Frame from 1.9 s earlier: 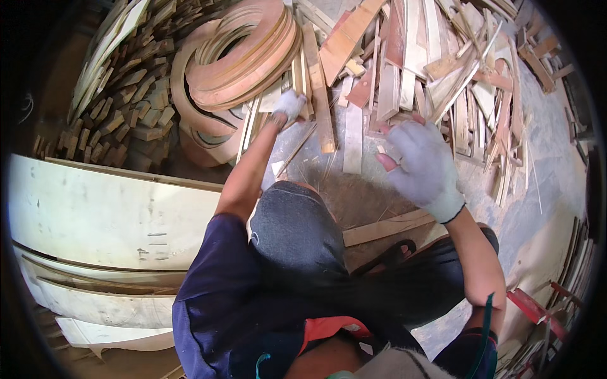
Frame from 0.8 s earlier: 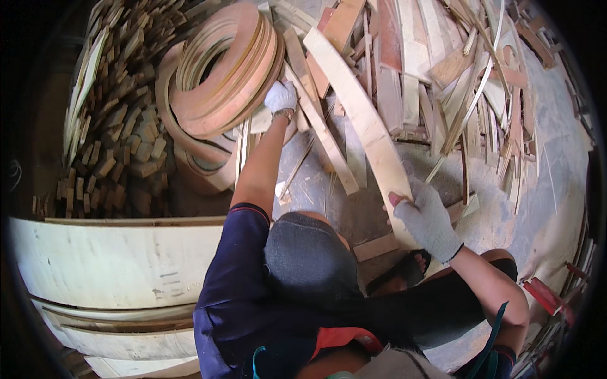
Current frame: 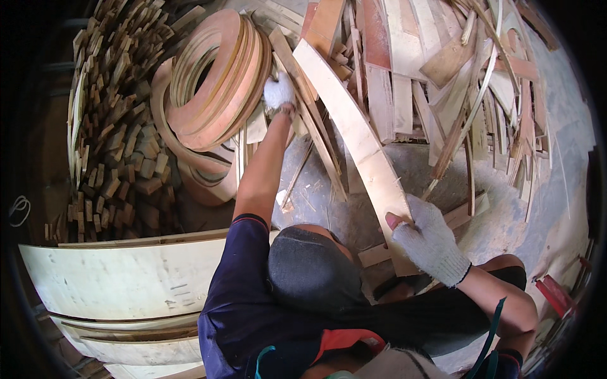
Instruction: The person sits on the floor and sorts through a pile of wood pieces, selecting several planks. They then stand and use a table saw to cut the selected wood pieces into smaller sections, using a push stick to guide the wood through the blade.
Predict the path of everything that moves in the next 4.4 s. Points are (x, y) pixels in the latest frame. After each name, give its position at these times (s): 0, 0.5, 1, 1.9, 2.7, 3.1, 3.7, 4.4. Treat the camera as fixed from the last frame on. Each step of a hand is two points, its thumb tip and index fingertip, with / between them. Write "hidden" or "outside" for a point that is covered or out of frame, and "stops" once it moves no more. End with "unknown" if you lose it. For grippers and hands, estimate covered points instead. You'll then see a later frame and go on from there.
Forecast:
bundle of pale wooden planks: (358, 142) (363, 157) (369, 166) (353, 195) (351, 197) (351, 201) (346, 199) (338, 205)
stack of reddish plywood rings: (218, 81) (218, 81) (218, 81) (216, 82) (198, 72) (202, 77) (202, 80) (208, 100)
left hand: (282, 70)/(276, 78) (275, 75)/(272, 86) (303, 171)/(297, 174) (264, 114)/(243, 96) (212, 98)/(214, 91) (224, 101)/(226, 96) (218, 107)/(231, 84) (258, 142)/(249, 136)
right hand: (392, 220)/(397, 205) (396, 226)/(400, 218) (395, 220)/(389, 204) (372, 238)/(368, 240) (359, 242)/(360, 247) (361, 243)/(360, 238) (351, 249)/(361, 234) (350, 253)/(352, 249)

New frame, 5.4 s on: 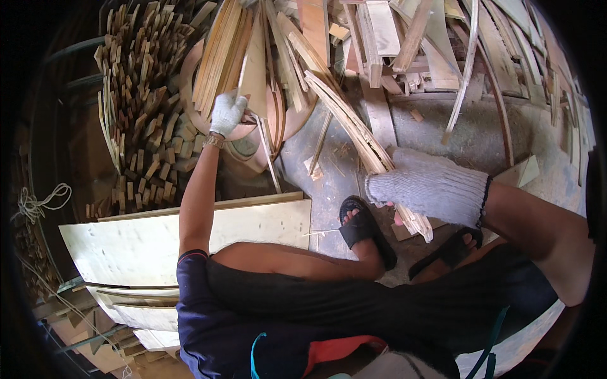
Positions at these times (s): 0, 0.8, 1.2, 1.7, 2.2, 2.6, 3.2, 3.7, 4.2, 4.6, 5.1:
bundle of pale wooden planks: (362, 144) (363, 138) (366, 139) (368, 144) (363, 133) (398, 176) (399, 81) (402, 55) hidden hidden hidden
wide tapered pale plank: (254, 64) (263, 32) (222, 21) (220, 31) (285, 35) (322, 112) (336, 96) (257, 115) hidden hidden hidden
stack of reddish plywood rings: (224, 59) (226, 58) (234, 70) (236, 73) (234, 57) stops
left hand: (243, 97)/(247, 98) (245, 55)/(248, 57) (191, 51)/(193, 51) (194, 49)/(204, 53) (284, 70)/(293, 74) (317, 176)/(331, 188) (329, 128)/(335, 136) (237, 146)/(257, 177) unknown
right hand: (368, 189)/(389, 195) (378, 186)/(389, 193) (380, 193)/(385, 182) (389, 198)/(395, 186) (407, 185)/(398, 166) (455, 273)/(453, 237) (448, 252)/(445, 209) (392, 269)/(415, 220) unknown

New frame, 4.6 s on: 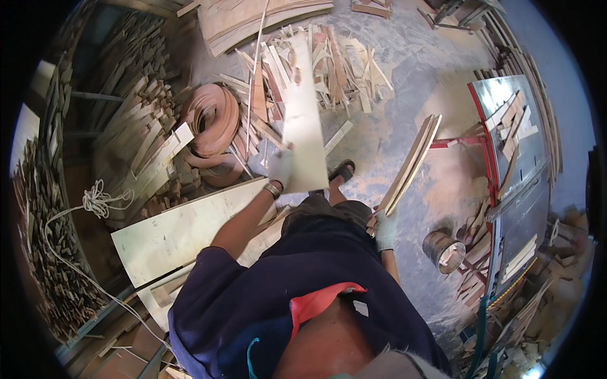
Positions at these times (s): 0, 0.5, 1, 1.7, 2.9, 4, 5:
bundle of pale wooden planks: (410, 166) (441, 163) (499, 235) (501, 240) (493, 201) (494, 198) (508, 185)
wide tapered pale plank: (303, 114) (411, 163) (510, 199) (520, 179) (527, 176) stops
left hand: (288, 146)/(290, 157) (354, 151)/(357, 143) (474, 197)/(471, 190) (495, 175)/(492, 166) (474, 229)/(484, 223) (467, 234)/(466, 230) (483, 200)/(487, 196)
right hand: (378, 212)/(381, 205) (395, 226)/(404, 214) (474, 257)/(472, 244) (487, 252)/(483, 244) (466, 226)/(472, 221) (482, 211)/(489, 206) (487, 200)/(494, 193)

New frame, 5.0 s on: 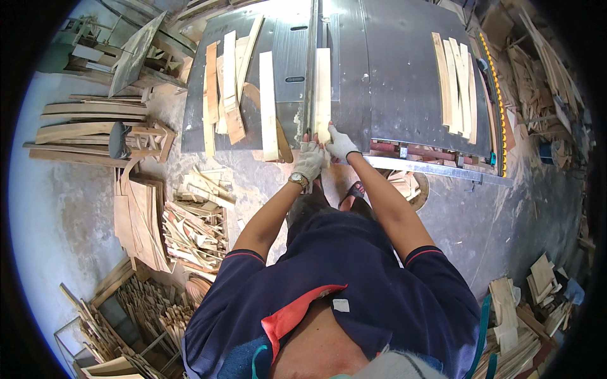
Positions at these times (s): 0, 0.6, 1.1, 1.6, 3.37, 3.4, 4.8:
bundle of pale wooden planks: (323, 95) (321, 99) (327, 86) (327, 79) (329, 79) (328, 79) (327, 70)
curved brown wooden push stick: (275, 125) (275, 125) (275, 125) (275, 125) (270, 152) (270, 154) (314, 150)
left hand: (319, 157)/(320, 146) (317, 147)/(318, 140) (322, 132)/(322, 125) (314, 123)/(307, 111) (273, 164)/(278, 169) (273, 174)/(280, 180) (310, 172)/(305, 167)
right hand: (330, 143)/(330, 121) (333, 150)/(334, 134) (332, 157)/(330, 140) (335, 152)/(332, 129) (335, 149)/(332, 126) (335, 150)/(333, 127) (384, 139)/(387, 117)

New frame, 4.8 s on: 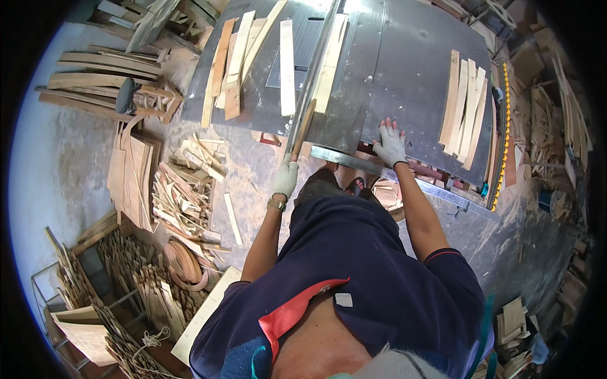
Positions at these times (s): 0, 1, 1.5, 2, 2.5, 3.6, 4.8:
bundle of pale wooden planks: (330, 64) (339, 36) (341, 27) (343, 16) (340, 3) outside (406, 39)
curved brown wooden push stick: (298, 140) (309, 95) (311, 84) (316, 71) (324, 54) (333, 26) (262, 98)
thin wooden offcut strip: hidden (349, 26) (349, 24) (347, 23) (345, 22) (357, 25) (415, 72)
left hand: (293, 161)/(290, 155) (306, 105)/(299, 105) (308, 92)/(301, 91) (313, 80)/(308, 81) (321, 63)/(315, 65) (332, 34)/(329, 39) (257, 117)/(266, 126)
right hand: (375, 143)/(383, 122) (372, 145)/(381, 124) (371, 145)/(380, 124) (370, 149)/(380, 126) (381, 136)/(389, 122) (355, 13)/(353, 11) (410, 77)/(415, 69)

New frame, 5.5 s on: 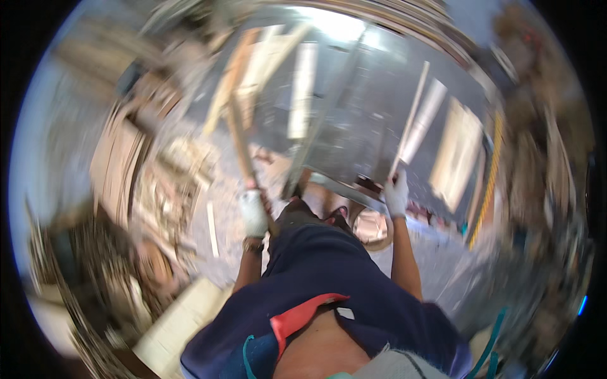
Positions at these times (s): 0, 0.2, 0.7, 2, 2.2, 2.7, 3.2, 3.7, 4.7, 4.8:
wide tapered pale plank: (303, 90) (303, 90) (303, 90) (332, 183) (321, 173) (318, 153) (322, 141) (326, 129) (329, 121) (329, 120)
curved brown wooden push stick: (245, 161) (225, 183) (177, 252) (207, 155) (211, 155) (219, 163) (234, 160) (266, 176) (285, 210) (285, 210)
thin wooden offcut strip: (409, 123) (331, 124) hidden hidden hidden hidden hidden hidden hidden hidden
left hand: (252, 187)/(259, 196) (230, 198)/(242, 194) (178, 253)/(186, 247) (204, 172)/(216, 170) (207, 173)/(218, 172) (211, 182)/(222, 182) (226, 180)/(235, 181) (254, 193)/(258, 199) (274, 227)/(275, 225) (276, 225)/(275, 221)
right hand: (386, 169)/(390, 165) (351, 189)/(350, 184) (244, 146)/(249, 134) (318, 221)/(322, 215) (311, 210)/(323, 201) (311, 191)/(320, 180) (313, 177)/(322, 165) (318, 162)/(325, 153) (320, 153)/(324, 146) (321, 153)/(325, 145)

